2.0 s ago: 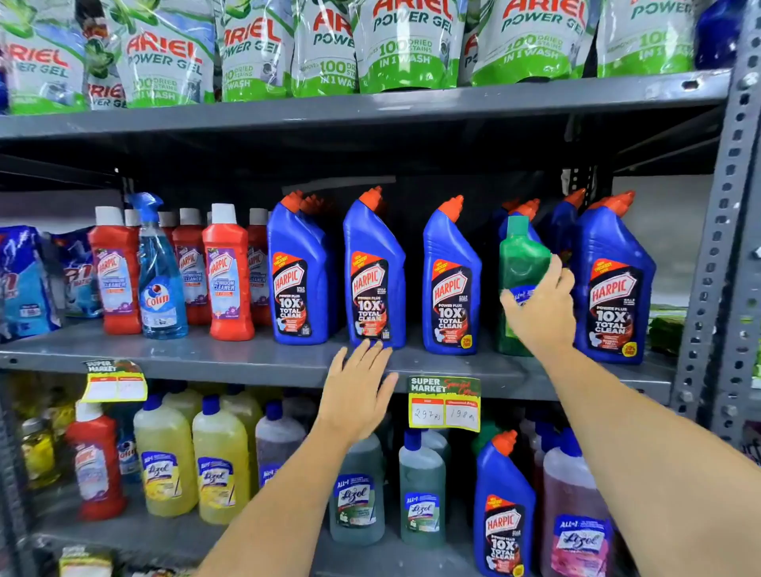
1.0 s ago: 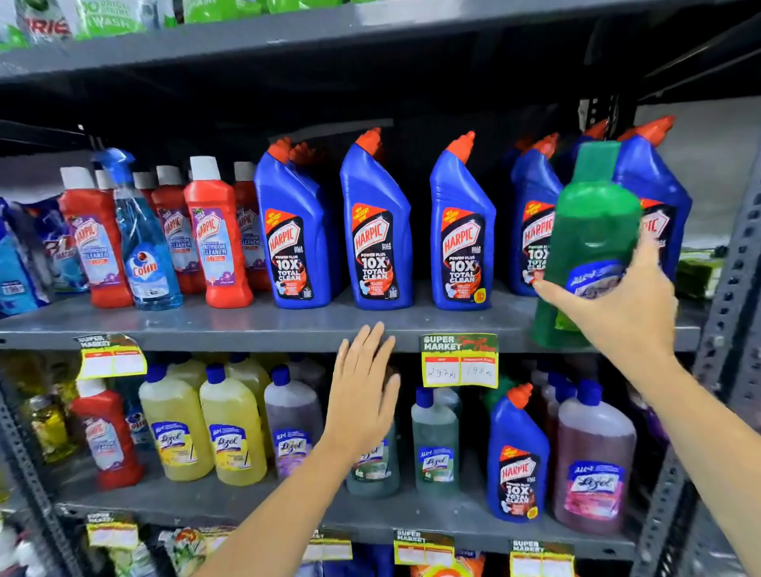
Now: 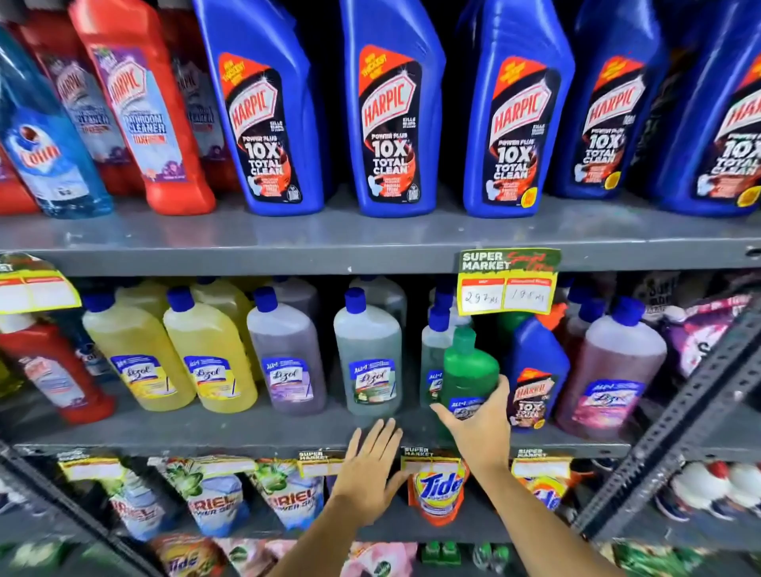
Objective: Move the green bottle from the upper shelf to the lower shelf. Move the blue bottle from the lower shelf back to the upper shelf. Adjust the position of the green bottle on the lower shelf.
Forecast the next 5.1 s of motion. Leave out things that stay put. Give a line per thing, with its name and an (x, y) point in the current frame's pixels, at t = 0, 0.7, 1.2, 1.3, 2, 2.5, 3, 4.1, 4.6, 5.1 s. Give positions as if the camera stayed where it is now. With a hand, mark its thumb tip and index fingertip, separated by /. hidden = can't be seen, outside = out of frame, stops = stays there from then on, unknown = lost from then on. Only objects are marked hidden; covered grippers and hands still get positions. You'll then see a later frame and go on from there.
green Lizol bottle: (467, 381) (469, 389) (469, 389) (469, 389) (469, 389) (469, 389) (469, 389) (469, 389) (467, 380) (530, 379)
blue Harpic toilet cleaner bottle: (535, 369) (536, 366) (561, 396) (587, 401) (677, 84) (651, 89) (638, 91) (631, 127) stops
left hand: (407, 465)/(398, 425) (409, 472)/(397, 434) (400, 474)/(396, 428) (396, 460)/(398, 426) (436, 238)/(434, 227) (438, 235)/(432, 228) (438, 234)/(432, 224) (431, 440)/(420, 405) (418, 470)/(400, 433) (422, 471)/(402, 429)
right hand: (432, 407)/(483, 375) (498, 384)/(564, 366) (513, 413)/(576, 391) (534, 418)/(600, 392) (606, 126)/(708, 87) (569, 194)/(687, 111) (560, 176)/(688, 115) (459, 394)/(512, 358) (437, 410)/(492, 384) (492, 414)/(554, 386)

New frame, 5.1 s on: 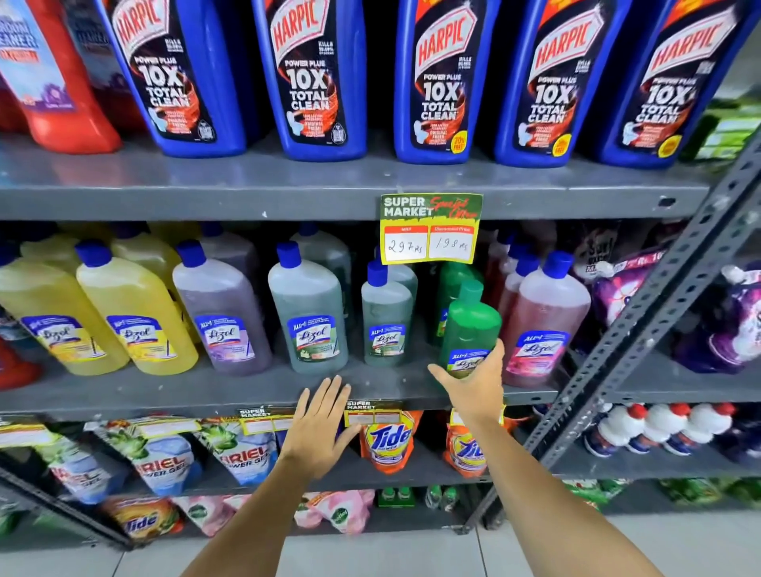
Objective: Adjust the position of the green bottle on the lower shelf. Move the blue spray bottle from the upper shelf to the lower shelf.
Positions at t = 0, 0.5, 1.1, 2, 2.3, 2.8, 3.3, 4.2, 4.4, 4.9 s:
green Lizol bottle: (468, 333) (462, 323) (458, 321) hidden hidden hidden hidden hidden hidden hidden
blue Colin spray bottle: outside outside outside outside outside outside outside (103, 341) (108, 339) (94, 338)
left hand: (360, 421)/(346, 385) (359, 419)/(345, 388) (317, 412)/(304, 372) outside outside outside outside (43, 424)/(54, 384) stops
right hand: (431, 366)/(491, 339) (427, 364)/(478, 336) (425, 362)/(457, 324) outside outside outside outside (81, 379)/(103, 342) (81, 371)/(117, 335) (65, 387)/(113, 355)

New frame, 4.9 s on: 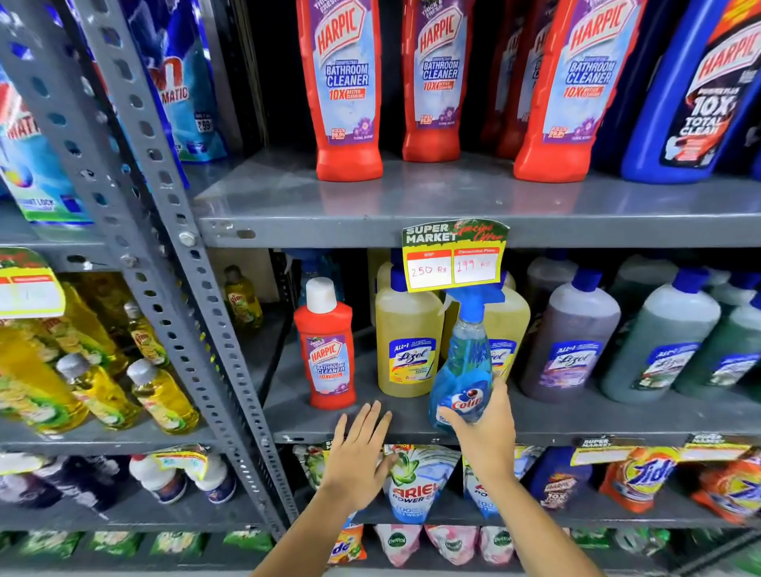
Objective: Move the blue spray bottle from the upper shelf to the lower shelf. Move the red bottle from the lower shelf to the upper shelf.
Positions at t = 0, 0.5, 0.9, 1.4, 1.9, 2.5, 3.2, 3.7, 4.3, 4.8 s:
red Harpic bathroom cleaner bottle: (326, 347) (326, 347) (326, 347) (330, 355) (505, 45) (456, 41) (449, 50) stops
left hand: (395, 447)/(386, 406) (374, 451)/(369, 413) (327, 448)/(312, 408) (329, 454)/(313, 416) (333, 316)/(301, 254) (353, 243)/(333, 213) (348, 238)/(337, 207) (339, 234)/(339, 208) (349, 243)/(337, 206) (352, 409)/(343, 364)
right hand: (436, 411)/(474, 379) (440, 408)/(500, 380) (327, 389)/(370, 336) (317, 387)/(337, 356) (413, 193)/(445, 127) (431, 112)/(455, 73) (421, 161)/(452, 108) (429, 161)/(448, 110) (427, 157)/(447, 114) (494, 348)/(507, 330)

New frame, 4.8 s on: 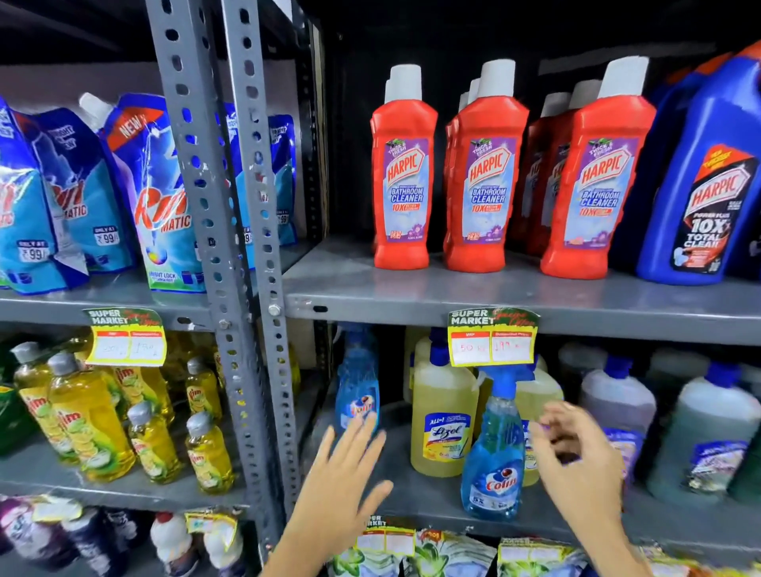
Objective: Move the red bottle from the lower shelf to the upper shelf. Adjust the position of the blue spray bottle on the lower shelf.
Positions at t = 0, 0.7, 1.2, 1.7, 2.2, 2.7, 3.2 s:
blue Colin spray bottle: (497, 449) (449, 445) (399, 422) (370, 412) (358, 408) stops
left hand: (391, 479)/(383, 433) (376, 549)/(361, 518) (378, 540)/(360, 501) (375, 543)/(358, 496) (375, 548)/(358, 504) (375, 540)/(360, 489) (375, 540)/(361, 490)
right hand: (529, 427)/(542, 409) (438, 493)/(457, 453) (385, 468)/(411, 429) (362, 459)/(383, 422) (354, 453)/(368, 419) (349, 438)/(357, 402) (346, 440)/(351, 403)

